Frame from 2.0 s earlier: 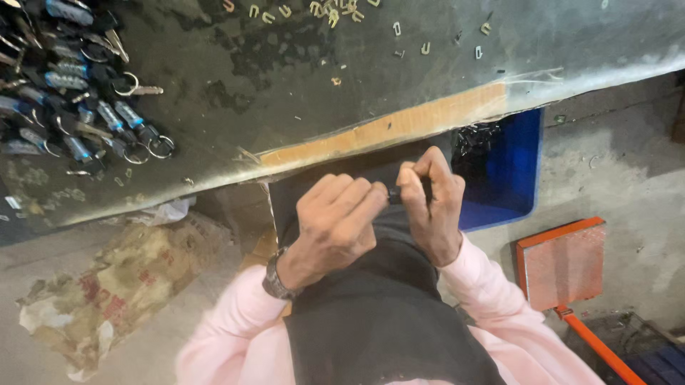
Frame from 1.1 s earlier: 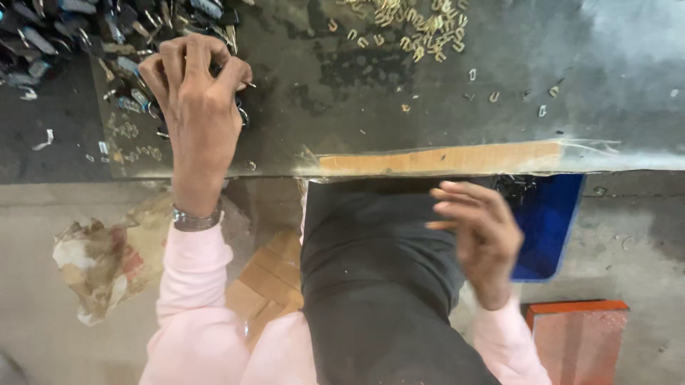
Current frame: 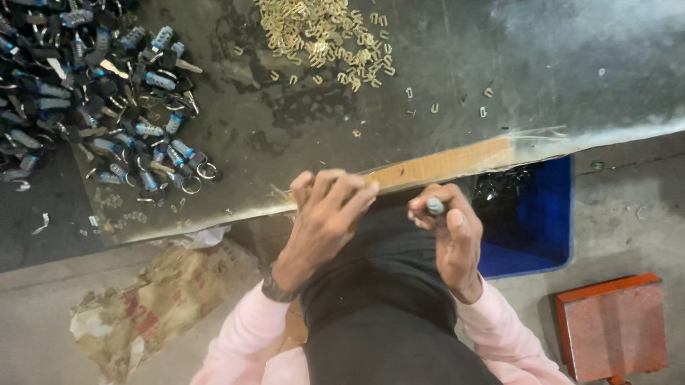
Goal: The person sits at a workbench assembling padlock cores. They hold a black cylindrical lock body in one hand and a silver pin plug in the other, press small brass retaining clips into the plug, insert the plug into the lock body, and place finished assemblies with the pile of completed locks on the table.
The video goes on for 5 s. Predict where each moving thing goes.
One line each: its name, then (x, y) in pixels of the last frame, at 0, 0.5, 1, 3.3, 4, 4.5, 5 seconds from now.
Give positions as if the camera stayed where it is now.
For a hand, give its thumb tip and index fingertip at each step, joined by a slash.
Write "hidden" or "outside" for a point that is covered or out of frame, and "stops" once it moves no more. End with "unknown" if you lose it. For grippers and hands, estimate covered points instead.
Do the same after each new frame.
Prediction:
silver pin plug with key: (435, 206) (395, 211) (395, 212) (364, 215) (386, 224) hidden hidden
black cylindrical lock body: hidden hidden hidden (572, 54) (428, 219) (408, 234) hidden
small brass retaining clip: hidden (383, 209) (364, 209) hidden hidden hidden hidden
left hand: (374, 209)/(374, 185) (366, 213)/(369, 204) (358, 211)/(356, 198) (352, 226)/(372, 208) (374, 228)/(375, 223) (387, 240)/(394, 233) (202, 181)/(190, 174)
right hand: (446, 209)/(420, 203) (390, 227)/(396, 208) (404, 218)/(388, 203) (517, 83)/(546, 54) (451, 202)/(444, 199) (412, 209)/(417, 225) (516, 208)/(512, 203)

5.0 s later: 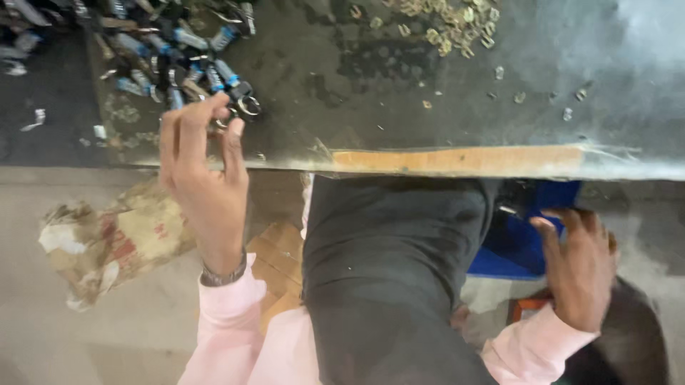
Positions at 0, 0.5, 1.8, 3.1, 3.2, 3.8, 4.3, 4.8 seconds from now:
silver pin plug with key: (214, 79) (309, 109) (465, 206) (398, 218) (399, 221) (474, 228) (464, 215) (394, 137)
left hand: (249, 116)/(238, 103) (317, 123)/(314, 117) (406, 191)/(401, 127) (372, 217)/(367, 207) (378, 222)/(373, 213) (468, 238)/(479, 234) (462, 223)/(468, 210) (375, 131)/(371, 117)
right hand: (549, 219)/(543, 213) (410, 218)/(380, 193) (473, 212)/(457, 200) (402, 234)/(407, 219) (403, 238)/(409, 223) (470, 245)/(484, 237) (457, 226)/(471, 223) (393, 155)/(405, 148)

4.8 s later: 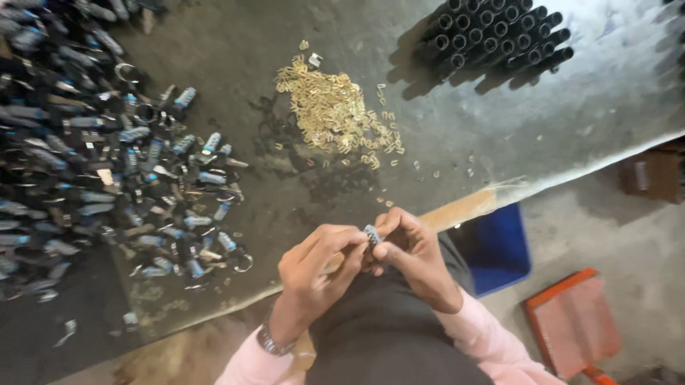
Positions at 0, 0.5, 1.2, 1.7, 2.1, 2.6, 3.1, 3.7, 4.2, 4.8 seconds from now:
silver pin plug with key: (371, 234) (384, 234) (420, 217) (395, 196) (384, 191) (414, 211) (444, 222) hidden hidden hidden
black cylindrical lock body: (454, 64) (454, 64) (454, 64) (459, 64) (486, 132) (478, 204) (469, 220) (464, 236) hidden hidden
left hand: (361, 241)/(356, 236) (375, 242)/(366, 237) (419, 219)/(419, 201) (403, 203)/(401, 188) (390, 202)/(395, 186) (411, 222)/(417, 223) (430, 228)/(425, 222) (450, 258)/(451, 232) (236, 186)/(232, 158) (347, 200)/(347, 190)
right hand: (377, 247)/(382, 239) (392, 246)/(392, 237) (424, 224)/(426, 210) (438, 71)/(468, 60) (473, 150)/(494, 133) (500, 199)/(472, 195) (478, 205)/(461, 213) (477, 227)/(470, 243) (509, 232)/(512, 216) (436, 229)/(399, 218)

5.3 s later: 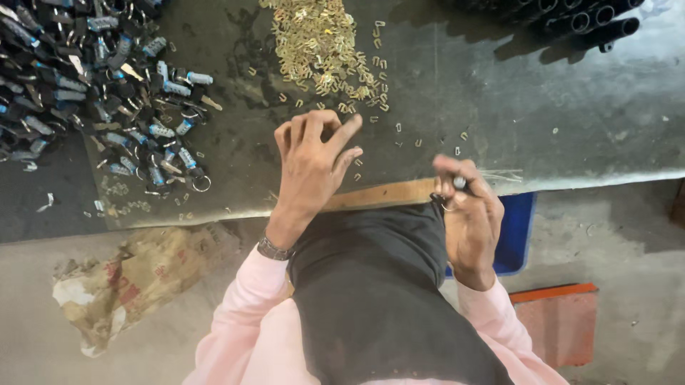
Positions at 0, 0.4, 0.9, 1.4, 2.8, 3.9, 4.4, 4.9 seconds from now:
silver pin plug with key: (460, 184) (423, 184) (405, 185) (370, 225) (373, 236) (382, 240) (359, 248) (346, 239)
small brass retaining clip: hidden hidden hidden (296, 217) (364, 233) hidden hidden hidden
left hand: (355, 150)/(349, 122) (343, 164)/(329, 131) (316, 182)/(286, 153) (297, 218)/(288, 213) (355, 237)/(354, 228) (376, 243)/(375, 229) (368, 255)/(367, 238) (339, 242)/(356, 228)
right hand: (456, 190)/(443, 162) (415, 189)/(417, 172) (403, 198)/(386, 180) (361, 241)/(366, 221) (372, 250)/(382, 236) (375, 251)/(387, 238) unknown

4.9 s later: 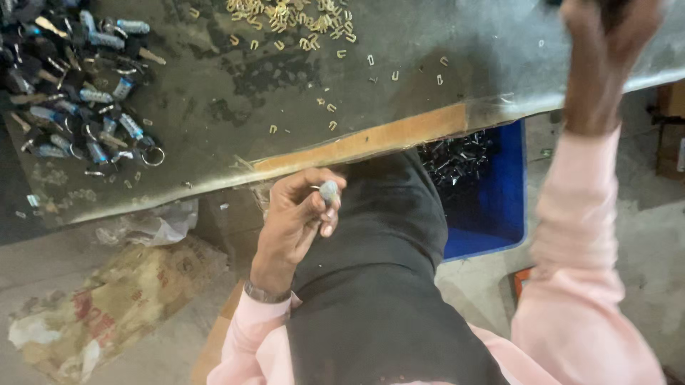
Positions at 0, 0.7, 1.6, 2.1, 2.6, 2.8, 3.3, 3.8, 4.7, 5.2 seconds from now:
silver pin plug with key: (329, 191) (400, 216) hidden hidden hidden hidden hidden hidden hidden hidden
black cylindrical lock body: hidden (436, 212) (399, 197) (472, 194) hidden hidden hidden hidden hidden hidden
silver pin plug with key: (106, 40) hidden hidden hidden hidden hidden (333, 175) (357, 184) (373, 179) (365, 185)
small brass retaining clip: hidden hidden hidden hidden hidden hidden hidden (275, 190) (338, 182) (352, 182)
left hand: (321, 194)/(339, 180) (387, 221)/(390, 220) (376, 218)/(380, 210) (355, 199)/(358, 177) (127, 48)/(111, 18) (137, 25)/(138, 16) (303, 163)/(281, 127) (278, 190)/(267, 185) (331, 184)/(328, 174) (342, 186)/(338, 175)

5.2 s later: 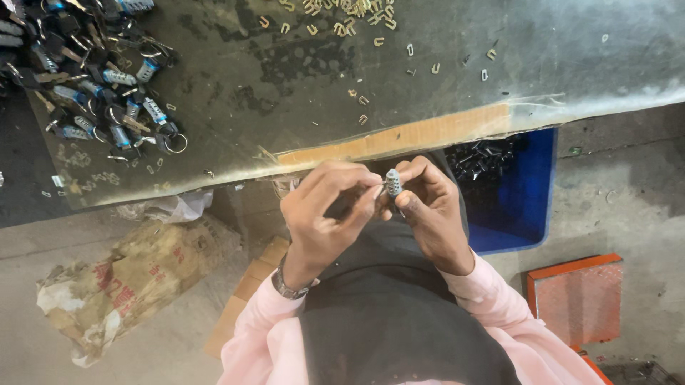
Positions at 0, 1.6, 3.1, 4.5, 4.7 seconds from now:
silver pin plug with key: (393, 183) (365, 176) hidden hidden hidden
silver pin plug with key: (147, 71) hidden hidden (411, 172) (409, 176)
left hand: (371, 185)/(369, 174) (352, 185)/(374, 178) (176, 88)/(158, 75) (366, 172)/(368, 158) (366, 165)/(364, 154)

